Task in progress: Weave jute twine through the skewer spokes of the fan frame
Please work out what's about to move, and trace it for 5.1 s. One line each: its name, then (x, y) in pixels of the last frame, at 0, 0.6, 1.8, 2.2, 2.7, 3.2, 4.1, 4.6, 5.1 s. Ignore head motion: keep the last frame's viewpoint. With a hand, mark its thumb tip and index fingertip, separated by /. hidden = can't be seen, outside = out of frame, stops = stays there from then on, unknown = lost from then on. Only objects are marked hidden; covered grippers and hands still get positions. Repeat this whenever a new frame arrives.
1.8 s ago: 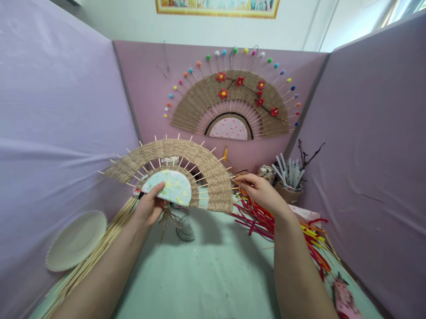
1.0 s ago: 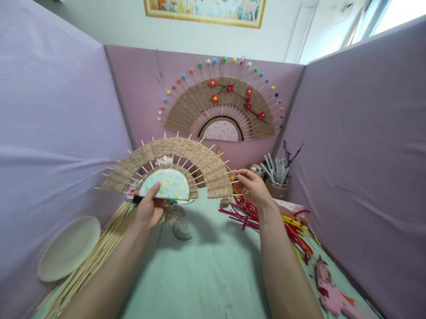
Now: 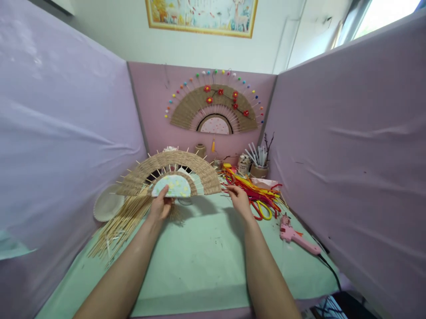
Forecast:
woven jute fan frame with skewer spokes: (172, 174) (168, 172) (170, 170) (176, 176) (176, 180) (179, 180) (178, 182) stops
jute twine strand: (226, 187) (220, 187) (226, 190) (225, 201) (227, 205) (224, 196) stops
right hand: (228, 189)/(226, 187) (221, 189)/(221, 187) (222, 194)/(219, 195) (226, 201)/(229, 203) (226, 206)/(229, 203) (222, 201)/(227, 195) (224, 194)/(227, 198) (225, 194)/(225, 196) (223, 194)/(223, 198)

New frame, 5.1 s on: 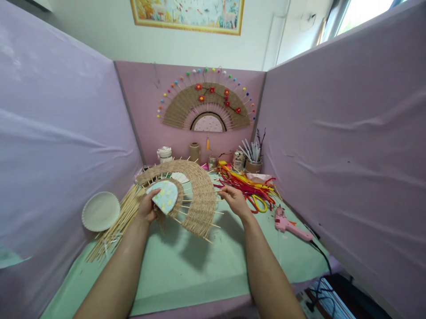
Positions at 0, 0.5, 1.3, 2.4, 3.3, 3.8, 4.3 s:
woven jute fan frame with skewer spokes: (177, 184) (178, 187) (178, 192) (179, 197) (180, 202) (181, 209) (181, 216)
left hand: (163, 190)/(166, 184) (162, 193)/(165, 187) (163, 196)/(166, 191) (164, 200)/(171, 195) (166, 197)/(171, 195) (169, 200)/(174, 197) (171, 203)/(176, 201)
right hand: (220, 192)/(219, 196) (222, 189)/(224, 192) (218, 192)/(218, 196) (225, 186)/(223, 188) (219, 191)/(219, 195) (223, 187)/(221, 189) (227, 185)/(225, 186)

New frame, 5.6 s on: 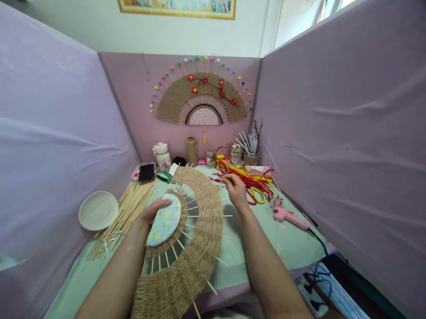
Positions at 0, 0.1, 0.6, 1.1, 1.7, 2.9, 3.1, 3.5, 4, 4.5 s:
woven jute fan frame with skewer spokes: (182, 220) (184, 221) (186, 224) (179, 230) (183, 235) (187, 242) (188, 244) (190, 245) stops
jute twine strand: (222, 178) (222, 178) (223, 178) (213, 187) (215, 185) (215, 184) (216, 186) (215, 185) (214, 181) (214, 180)
left hand: (173, 204)/(174, 202) (174, 204)/(175, 203) (176, 207)/(179, 206) (168, 213)/(173, 210) (172, 217)/(178, 214) (178, 223)/(184, 222) (179, 223)/(185, 220) (180, 225)/(188, 221) (181, 225)/(188, 223) (183, 226)/(190, 225)
right hand: (223, 178)/(222, 180) (224, 178)/(222, 179) (225, 179)/(222, 178) (213, 187)/(213, 189) (216, 185)/(215, 187) (217, 184)/(216, 187) (215, 187)/(215, 191) (215, 187)/(214, 189) (215, 182)/(213, 184) (214, 179)/(214, 181)

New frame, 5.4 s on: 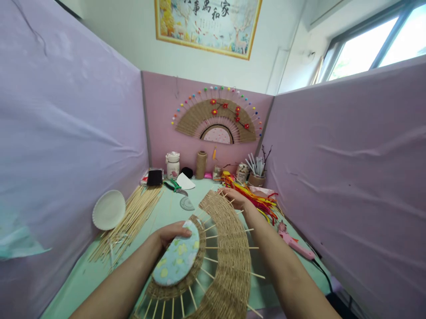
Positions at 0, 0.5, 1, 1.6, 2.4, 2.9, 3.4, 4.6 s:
woven jute fan frame with skewer spokes: (201, 256) (201, 257) (202, 260) (204, 258) (202, 234) (199, 238) (200, 240) (203, 235)
jute twine strand: (220, 191) (219, 189) (208, 186) (206, 184) (213, 182) stops
left hand: (190, 236)/(197, 233) (189, 236)/(196, 234) (191, 238)/(197, 237) (194, 235)/(199, 235) (186, 215)/(190, 218) (189, 220)/(190, 218) (190, 220)/(190, 219) (192, 217)/(191, 218)
right hand: (219, 190)/(218, 195) (213, 197)/(213, 196) (212, 189)/(207, 188) (208, 188)/(205, 187) unknown

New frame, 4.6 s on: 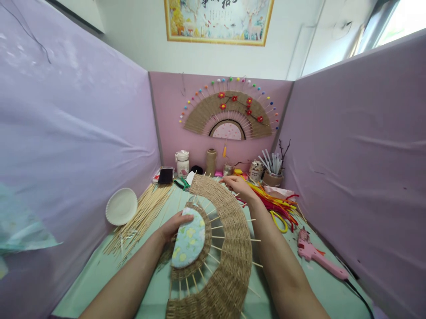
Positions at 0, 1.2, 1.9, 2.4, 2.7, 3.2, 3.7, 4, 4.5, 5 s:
woven jute fan frame with skewer spokes: (208, 238) (203, 232) (204, 222) (205, 222) (202, 220) (202, 217) (202, 212) (201, 210) (202, 210) (207, 211)
jute twine strand: (222, 180) (226, 177) (226, 178) (225, 176) (229, 174) (230, 176) (226, 176) (228, 175) (242, 181) (246, 188)
left hand: (195, 218)/(196, 219) (190, 215)/(192, 217) (187, 207)/(191, 207) (187, 207)/(189, 207) (183, 205)/(188, 206) (183, 204)/(188, 205) (183, 202)/(186, 202) (183, 202)/(183, 201) (183, 201)/(186, 200) (186, 203)/(191, 203)
right hand: (223, 177)/(219, 183) (230, 171)/(223, 178) (227, 172)/(223, 182) (224, 175)/(224, 181) (229, 170)/(223, 177) (232, 168)/(221, 181) (228, 171)/(225, 182) (226, 173)/(228, 181) (244, 178)/(236, 184) (247, 183)/(231, 192)

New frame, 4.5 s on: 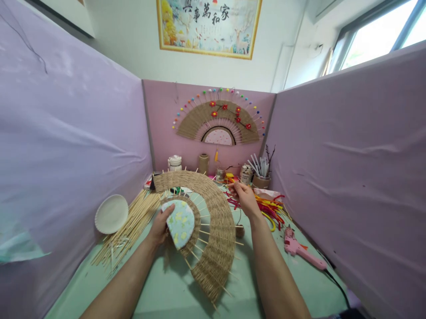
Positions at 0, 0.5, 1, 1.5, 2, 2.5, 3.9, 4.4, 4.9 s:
woven jute fan frame with skewer spokes: (196, 214) (200, 215) (201, 215) (201, 211) (199, 208) (197, 204) (190, 197) (189, 188) (193, 190)
jute twine strand: (233, 184) (237, 191) (233, 195) (237, 191) (241, 189) (243, 191) (239, 189) (241, 189) hidden
left hand: (176, 206)/(179, 204) (179, 207)/(185, 208) (182, 210)/(186, 209) (185, 218)/(189, 215) (187, 218)/(189, 213) (185, 214)/(187, 207) (183, 211)/(184, 203) (182, 201)/(184, 195) (185, 203)/(187, 198)
right hand: (235, 181)/(228, 187) (238, 186)/(223, 195) (231, 193)/(227, 196) (237, 187)/(229, 195) (242, 187)/(236, 193) (245, 185)/(236, 193) (240, 188)/(235, 194) (243, 187)/(237, 192) unknown

